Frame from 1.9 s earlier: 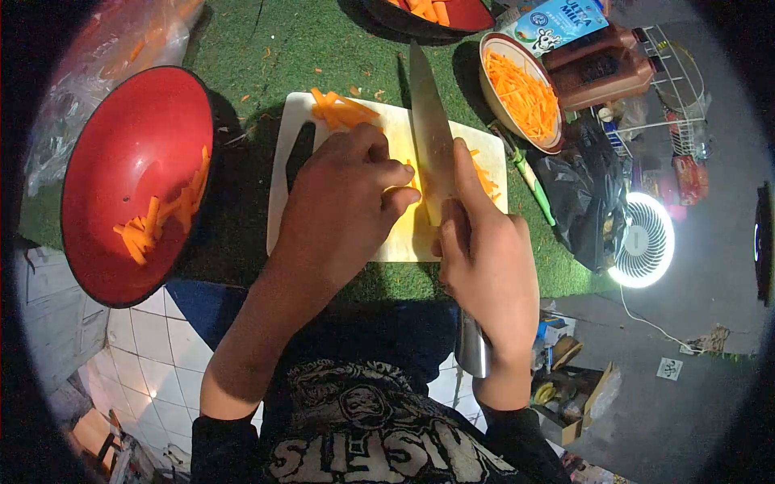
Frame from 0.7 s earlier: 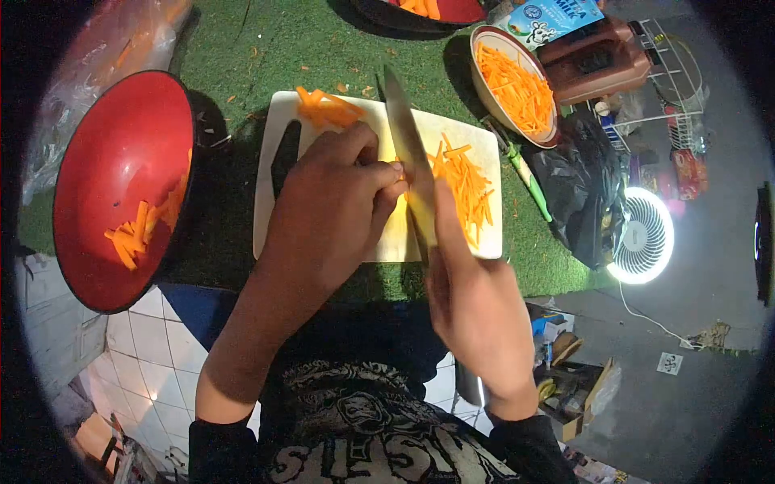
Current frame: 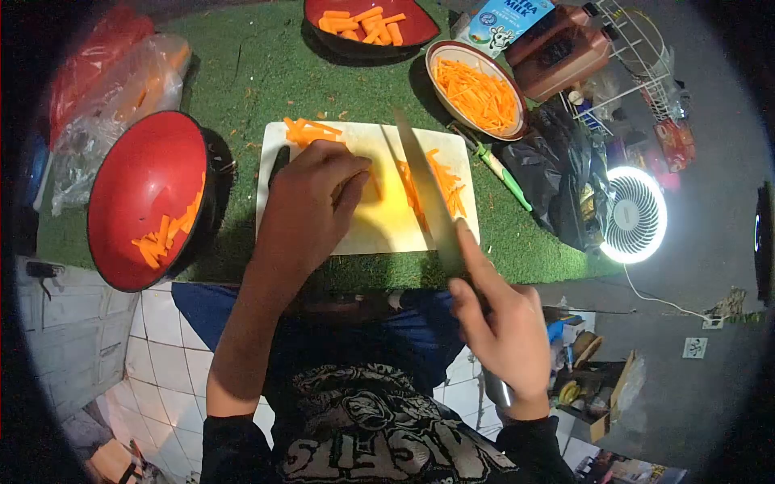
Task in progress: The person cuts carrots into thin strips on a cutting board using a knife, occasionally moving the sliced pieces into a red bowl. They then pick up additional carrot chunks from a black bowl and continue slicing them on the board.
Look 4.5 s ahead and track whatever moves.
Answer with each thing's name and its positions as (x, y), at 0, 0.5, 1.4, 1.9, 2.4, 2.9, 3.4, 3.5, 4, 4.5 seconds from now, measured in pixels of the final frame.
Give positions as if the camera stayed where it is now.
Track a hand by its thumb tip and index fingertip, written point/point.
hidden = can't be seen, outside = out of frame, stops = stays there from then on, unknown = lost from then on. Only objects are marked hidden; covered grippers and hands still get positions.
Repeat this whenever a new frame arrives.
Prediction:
large steel chef's knife: (446, 242) (424, 224) (432, 213) (419, 234) (470, 231) (468, 235) (463, 234) (461, 235) (414, 224) (408, 223)
left hand: (360, 183)/(362, 167) (391, 222)/(427, 201) (384, 175)/(425, 147) (314, 164)/(326, 136) (316, 152)/(324, 130) (322, 149)/(325, 129) (362, 220)/(382, 200) (357, 220)/(374, 200) (376, 215)/(370, 178) (376, 216)/(372, 189)
right hand: (455, 293)/(461, 227) (420, 284)/(414, 237) (440, 258)/(438, 207) (444, 271)/(434, 212) (492, 267)/(486, 216) (487, 269)/(479, 220) (480, 268)/(474, 219) (478, 271)/(472, 218) (433, 257)/(422, 194) (422, 265)/(425, 183)

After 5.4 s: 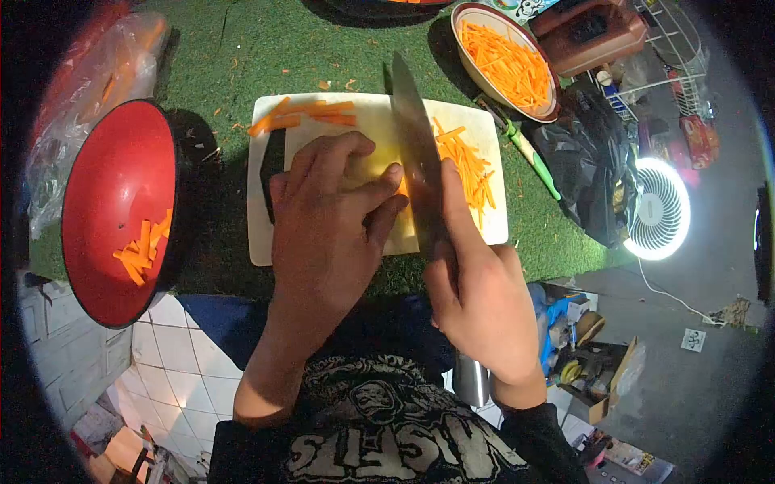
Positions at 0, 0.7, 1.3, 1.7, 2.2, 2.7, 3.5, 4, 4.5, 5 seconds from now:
large steel chef's knife: (430, 212) (428, 210) (411, 186) (459, 208) (447, 209) (458, 212) (468, 213) (449, 242) (486, 241) (486, 239)
carrot slice: (337, 120) (337, 120) (337, 120) (337, 120) (337, 120) (337, 120) (337, 120) (337, 120) (337, 120) (370, 178)
left hand: (392, 204)/(389, 180) (389, 204)/(389, 180) (386, 200)/(385, 184) (400, 198)/(397, 174) (408, 209)/(450, 173) (425, 180)/(469, 140) (423, 168)/(481, 139) (307, 130)/(317, 94) (331, 116)/(326, 108) (376, 164)/(384, 144)
right hand: (440, 262)/(449, 159) (432, 249)/(446, 151) (413, 224)/(424, 128) (463, 236)/(480, 148) (442, 268)/(440, 220) (450, 272)/(449, 222) (458, 275)/(463, 221) (469, 278)/(461, 211) (496, 276)/(499, 207) (499, 273)/(495, 209)

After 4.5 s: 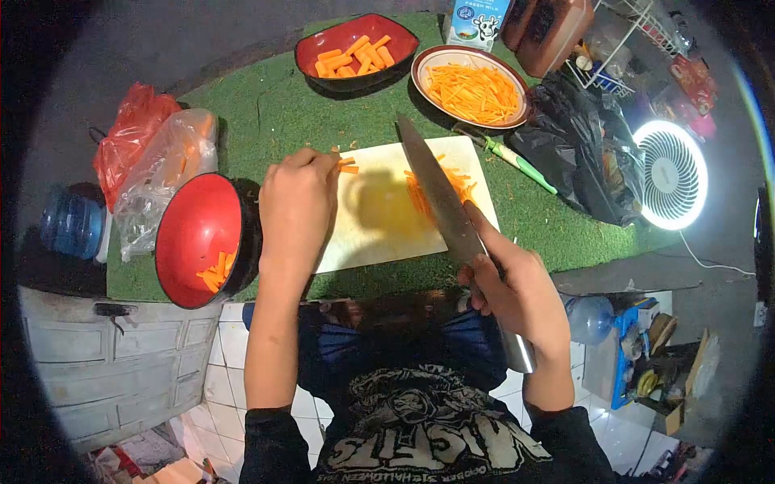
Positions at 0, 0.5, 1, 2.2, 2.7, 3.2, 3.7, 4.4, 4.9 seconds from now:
large steel chef's knife: (461, 236) (461, 235) (429, 223) (396, 210) (405, 210) (400, 214) (396, 212) (441, 259) (423, 227)
carrot slice: (348, 169) (378, 210) (386, 205) (399, 208) (402, 211) (403, 211) (399, 209) hidden hidden
left hand: (333, 170)/(331, 166) (370, 196)/(376, 182) (382, 220)/(376, 203) (389, 222)/(384, 207) (391, 222)/(381, 206) (388, 222)/(383, 211) (384, 220)/(381, 211) (382, 215)/(376, 202) (401, 227)/(419, 194)
right hand: (477, 264)/(467, 207) (481, 262)/(463, 209) (445, 254)/(435, 190) (409, 245)/(395, 176) (411, 231)/(412, 167) (415, 244)/(403, 175) (404, 241)/(394, 177) (460, 304)/(455, 228) (430, 282)/(409, 236)

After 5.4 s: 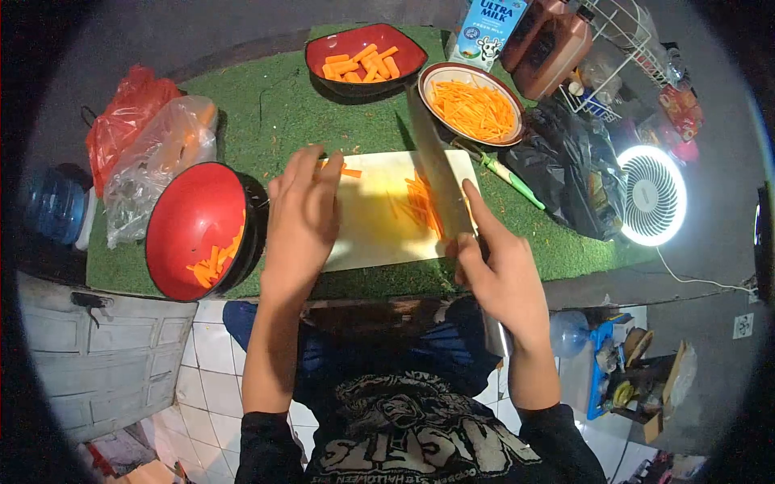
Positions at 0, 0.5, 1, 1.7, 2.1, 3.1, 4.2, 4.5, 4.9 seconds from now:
large steel chef's knife: (455, 218) (446, 225) (453, 231) (434, 252) (441, 239) (432, 237) (413, 219) (410, 219) (412, 204)
carrot slice: (350, 173) (350, 173) (361, 194) (376, 223) (388, 208) (389, 214) (400, 210) stops
left hand: (328, 198)/(339, 159) (337, 178)/(335, 174) (358, 190)/(356, 180) (373, 239)/(367, 217) (391, 227)/(380, 196) (395, 229)/(377, 200) (391, 225)/(384, 204) stops
right hand: (463, 244)/(465, 190) (454, 262)/(459, 201) (467, 258)/(465, 200) (445, 286)/(439, 217) (458, 270)/(447, 211) (441, 274)/(443, 212) (427, 251)/(418, 183) (424, 257)/(416, 184) (421, 231)/(416, 164)

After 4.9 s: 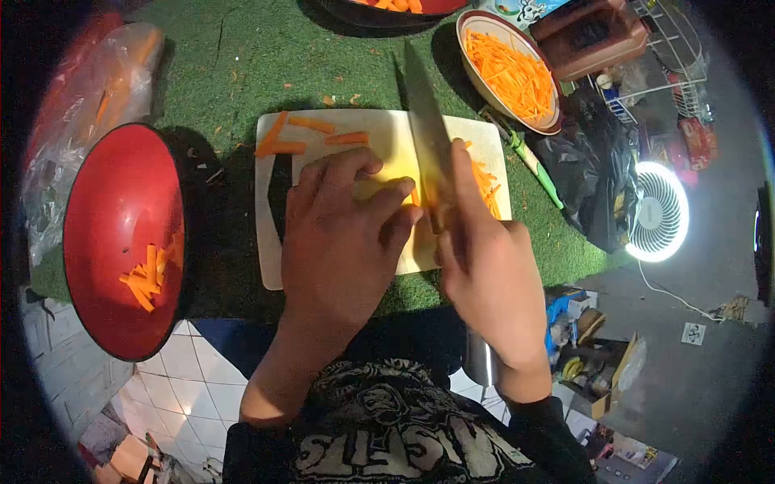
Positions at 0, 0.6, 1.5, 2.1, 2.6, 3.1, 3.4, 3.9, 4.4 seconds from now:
large steel chef's knife: (441, 200) (428, 202) (423, 204) (447, 224) (437, 226) (431, 223) (467, 274) (458, 232) (466, 231)
carrot slice: (414, 195) (412, 198) (413, 200) (414, 201) (414, 200) (414, 204) (413, 206) (395, 222) hidden
left hand: (403, 218)/(397, 190) (401, 219)/(399, 189) (396, 214)/(396, 190) (409, 218)/(400, 191) (409, 217)/(402, 189) (401, 217)/(398, 198) (402, 213)/(401, 189) (410, 239)/(457, 203) (430, 219)/(472, 174)
right hand: (446, 236)/(457, 144) (428, 245)/(437, 153) (428, 230)/(439, 148) (455, 249)/(464, 162) (441, 257)/(453, 167) (441, 267)/(456, 169) (479, 318)/(489, 232) (449, 299)/(449, 248) (460, 288)/(453, 240)

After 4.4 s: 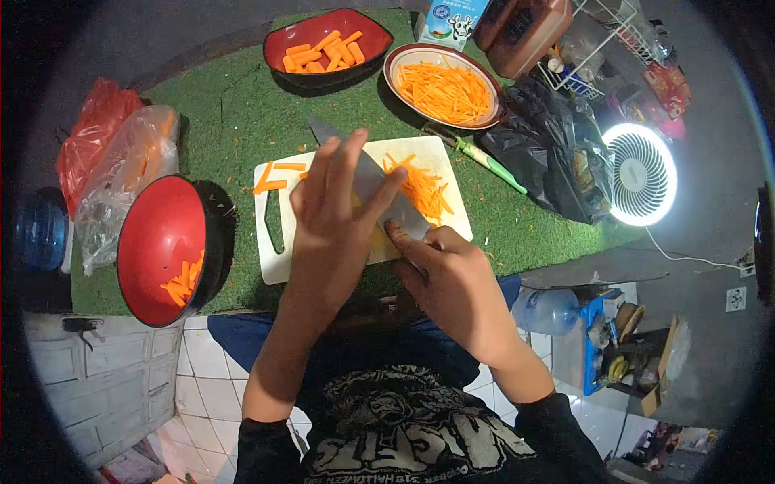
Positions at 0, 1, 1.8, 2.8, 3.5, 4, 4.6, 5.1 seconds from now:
large steel chef's knife: (403, 220) (411, 229) (432, 228) (391, 215) (377, 208) (376, 209) (373, 200) (378, 216)
carrot slice: (317, 172) (317, 172) (354, 207) (364, 193) stops
left hand: (375, 217)/(398, 175) (305, 180)/(306, 157) (340, 219)/(352, 203) (361, 211)/(355, 198) (360, 214)/(356, 201) stops
right hand: (411, 269)/(392, 228) (431, 264)/(418, 200) (444, 256)/(439, 192) (406, 245)/(398, 178) (389, 244)/(376, 182) (385, 233)/(385, 169) (381, 209)/(376, 155) (387, 237)/(384, 174)

